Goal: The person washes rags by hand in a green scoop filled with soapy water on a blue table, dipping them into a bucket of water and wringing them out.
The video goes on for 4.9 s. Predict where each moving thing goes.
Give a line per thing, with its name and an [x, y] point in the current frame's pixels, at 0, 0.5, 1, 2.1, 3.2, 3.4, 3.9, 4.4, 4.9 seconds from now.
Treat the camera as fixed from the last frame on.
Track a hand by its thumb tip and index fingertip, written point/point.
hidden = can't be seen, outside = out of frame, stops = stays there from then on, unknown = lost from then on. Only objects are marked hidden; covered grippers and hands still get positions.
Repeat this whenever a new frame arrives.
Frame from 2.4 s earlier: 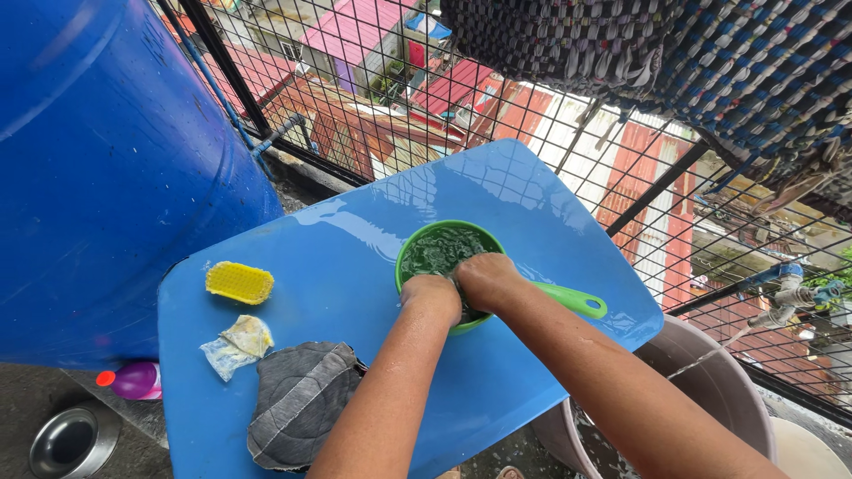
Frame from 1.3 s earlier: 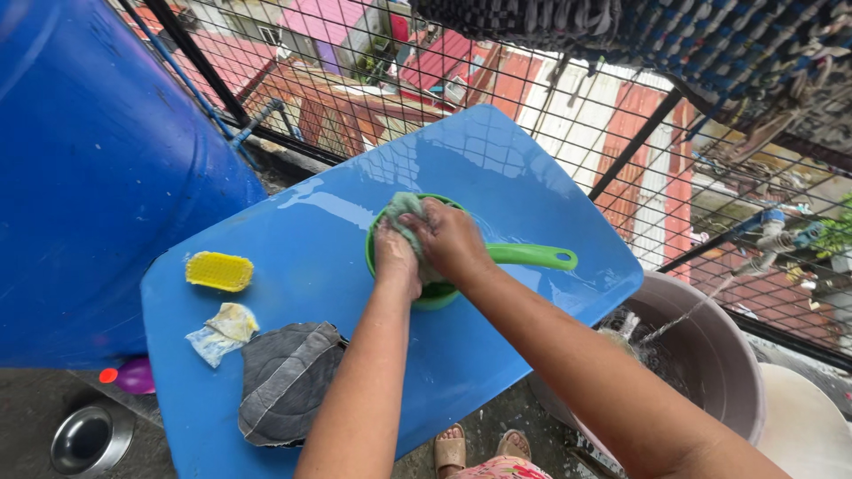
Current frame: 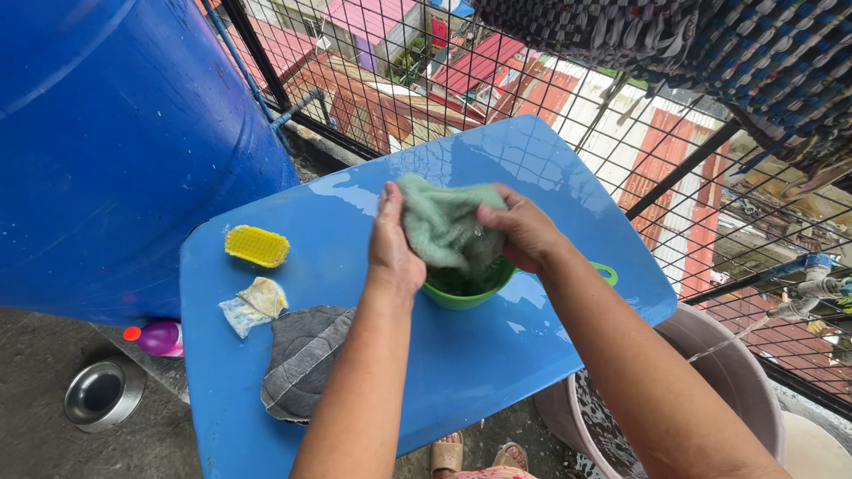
light green cloth: [447, 226] [454, 209] [456, 232] [439, 200] [457, 238] [461, 243] [473, 234] [458, 252] [439, 219]
left hand: [395, 179]/[428, 178] [431, 243]/[442, 221] [452, 224]/[444, 229] [399, 227]/[429, 208] [437, 225]/[432, 237] [439, 228]/[441, 232] [498, 270]/[438, 202] [451, 233]/[447, 219] [400, 207]/[441, 211]
right hand: [476, 215]/[471, 195] [428, 202]/[450, 215] [457, 218]/[472, 226] [469, 167]/[461, 154] [463, 248]/[459, 218] [461, 269]/[452, 257] [476, 229]/[467, 216] [482, 246]/[476, 207] [447, 245]/[450, 213]

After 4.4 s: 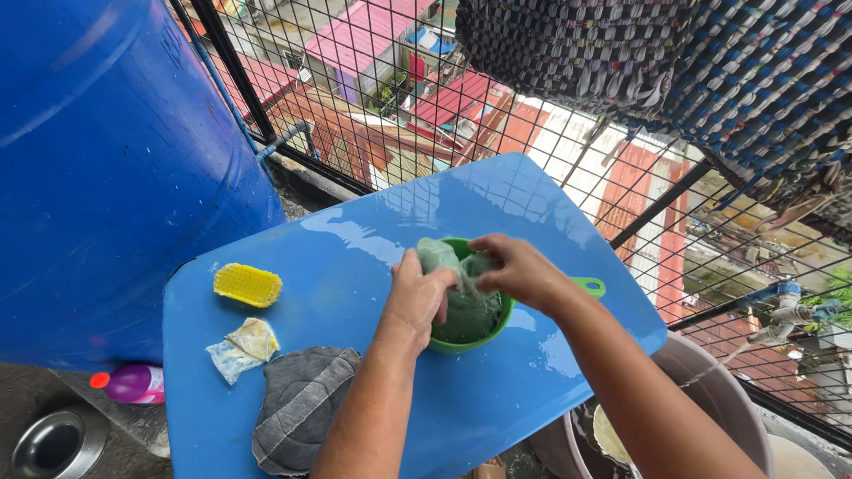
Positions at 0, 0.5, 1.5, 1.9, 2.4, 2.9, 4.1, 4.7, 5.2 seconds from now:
light green cloth: [461, 290] [442, 259] [450, 275] [450, 266] [448, 280] [602, 236] [596, 303] stops
pink and green cloth: hidden hidden hidden hidden hidden hidden [450, 289] [435, 279] [445, 273]
left hand: [450, 269]/[444, 254] [400, 244]/[438, 246] [463, 229]/[471, 217] [446, 217]/[462, 230] [404, 227]/[427, 240] [459, 246]/[465, 247] [405, 268]/[441, 265] [420, 257]/[445, 257] [409, 262]/[436, 266]
right hand: [480, 281]/[473, 242] [447, 281]/[448, 248] [437, 302]/[436, 262] [431, 301]/[440, 285] [437, 284]/[449, 278] [580, 267]/[613, 238] [455, 272]/[428, 263] [414, 286]/[434, 271] [444, 280]/[448, 257]

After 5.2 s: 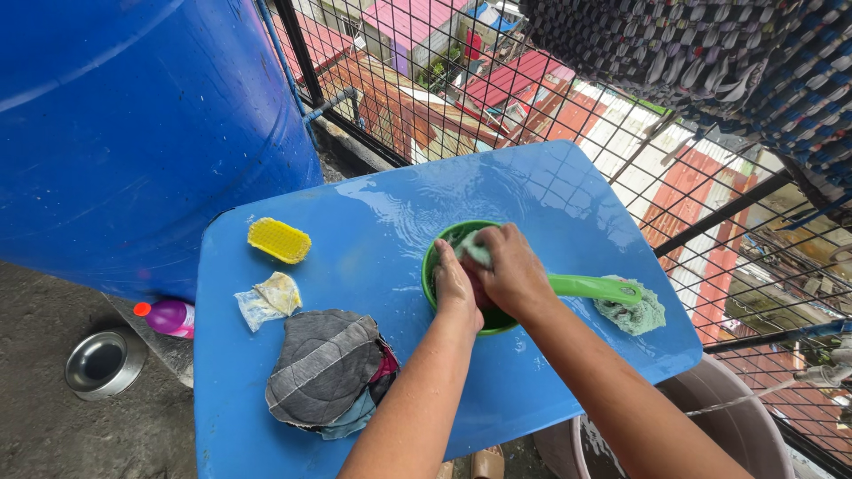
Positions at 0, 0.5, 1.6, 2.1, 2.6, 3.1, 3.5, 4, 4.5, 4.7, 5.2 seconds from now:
pink and green cloth: [473, 255] [469, 270] [484, 267] [471, 259] [493, 264] [462, 234] [484, 255] [488, 245] [480, 236] [480, 245] [480, 250]
left hand: [437, 241]/[464, 248] [445, 248]/[477, 250] [467, 238]/[479, 253] [473, 289]/[467, 277] [502, 216]/[492, 232] [414, 219]/[466, 221] [472, 207]/[480, 217] [514, 223]/[517, 216] [496, 194]/[490, 226] [477, 188]/[479, 229] [452, 188]/[467, 229]
right hand: [471, 262]/[478, 239] [472, 271]/[461, 259] [481, 233]/[487, 245] [493, 282]/[480, 276] [473, 299]/[472, 247] [478, 255]/[465, 222] [541, 215]/[468, 225] [468, 280]/[464, 267] [457, 281]/[462, 263] [449, 269]/[459, 256] [460, 267]/[475, 260]

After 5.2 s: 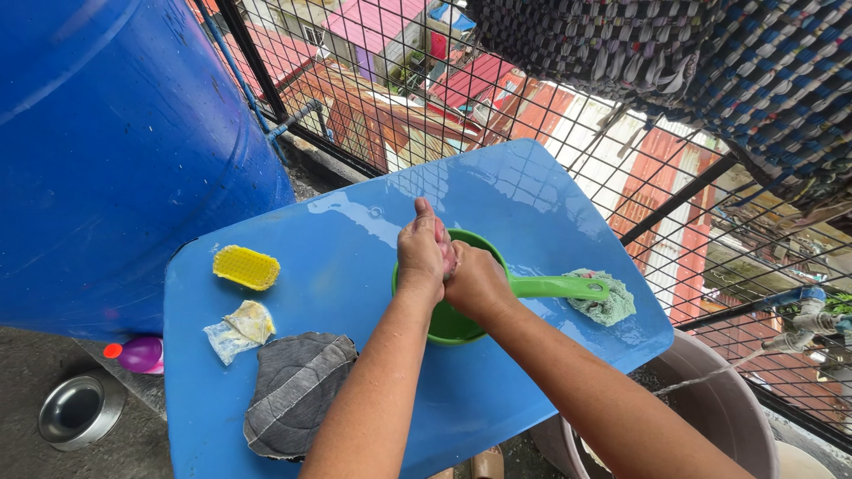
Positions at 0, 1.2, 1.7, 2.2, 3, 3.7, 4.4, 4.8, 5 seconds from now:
pink and green cloth: [447, 255] [600, 257] [596, 266] stops
gray quilted round rag: [297, 392] [297, 392] [297, 392] [319, 374] [438, 284] [434, 271] [439, 270] [451, 282] [442, 286]
left hand: [415, 197]/[433, 236] [577, 277]/[579, 254] [354, 310]/[346, 292] [308, 348]/[293, 329] [429, 260]/[423, 264] [410, 255]/[451, 239] [426, 260]/[427, 262] [434, 261]/[447, 266] [419, 261]/[449, 257]
right hand: [430, 273]/[445, 265] [627, 248]/[611, 224] [363, 335]/[351, 317] [341, 355]/[345, 337] [452, 292]/[436, 259] [438, 275]/[423, 222] [444, 243]/[456, 248] [459, 292]/[446, 284] [458, 285]/[433, 278]

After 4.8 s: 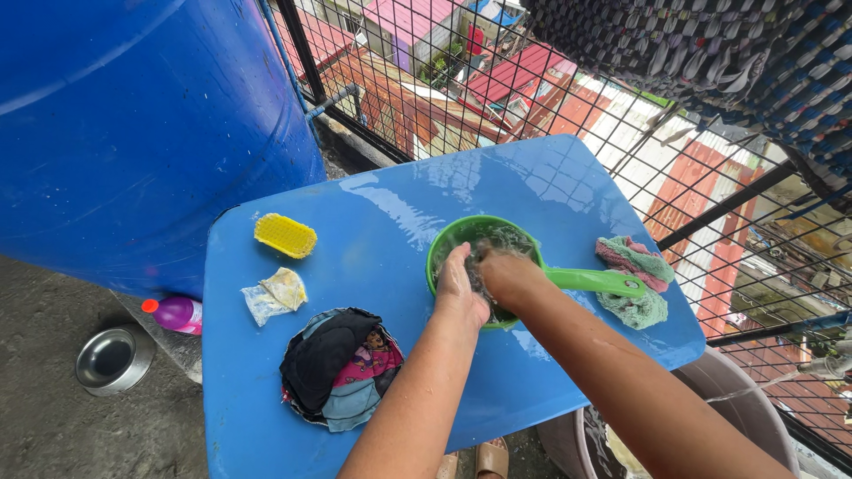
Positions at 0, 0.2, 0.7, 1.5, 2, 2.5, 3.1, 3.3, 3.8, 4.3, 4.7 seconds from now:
gray quilted round rag: [481, 265] [472, 267] [471, 251] [473, 262] [468, 246] [481, 244] [487, 272] [482, 272] [476, 261] [482, 253] [495, 271]
left hand: [464, 244]/[476, 251] [449, 243]/[479, 241] [455, 239]/[480, 228] [463, 246]/[474, 247] [431, 245]/[476, 239] [466, 220]/[474, 218] [479, 280]/[464, 236] [475, 282]/[464, 245] [473, 237]/[473, 215] [470, 210]/[478, 224] [481, 288]/[462, 246]
right hand: [487, 276]/[474, 268] [487, 268]/[462, 260] [441, 271]/[471, 236] [478, 277]/[464, 257] [490, 232]/[465, 207] [460, 242]/[486, 227] [490, 265]/[475, 241] [482, 266]/[474, 256] [477, 263]/[479, 225] [471, 225]/[488, 229] [499, 250]/[486, 233]

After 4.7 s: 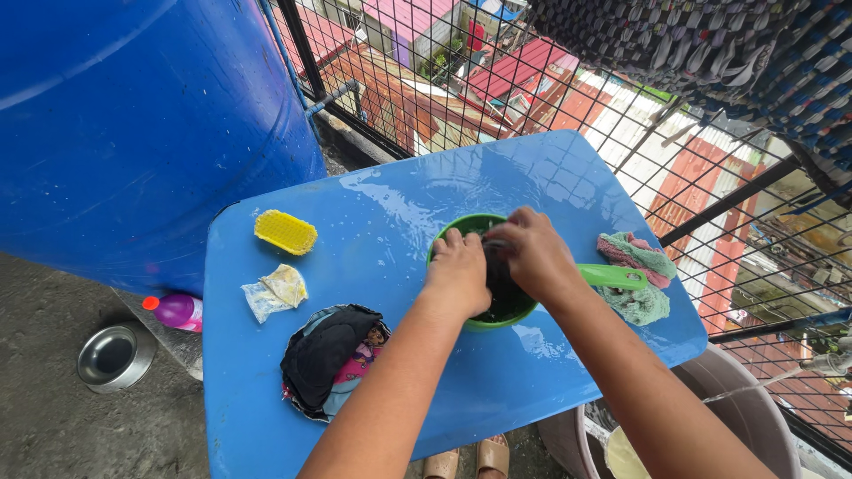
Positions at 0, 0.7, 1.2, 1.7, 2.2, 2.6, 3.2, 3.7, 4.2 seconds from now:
gray quilted round rag: [497, 270] [482, 261] [483, 246] [501, 228] [485, 224] [467, 233] [688, 218] [605, 311] [570, 324]
left hand: [483, 287]/[464, 244] [487, 260]/[468, 239] [471, 168]/[478, 184] [518, 203]/[532, 181] [500, 175]/[493, 213] [445, 181]/[465, 220] [575, 221]/[540, 183] [619, 341]/[605, 302] [563, 325]/[564, 331]
right hand: [501, 249]/[488, 232] [499, 221]/[474, 235] [524, 206]/[455, 223] [470, 253]/[472, 249] [455, 263]/[464, 250] [448, 266]/[466, 244] [623, 247]/[664, 224] [576, 335]/[596, 291] [559, 334]/[564, 332]

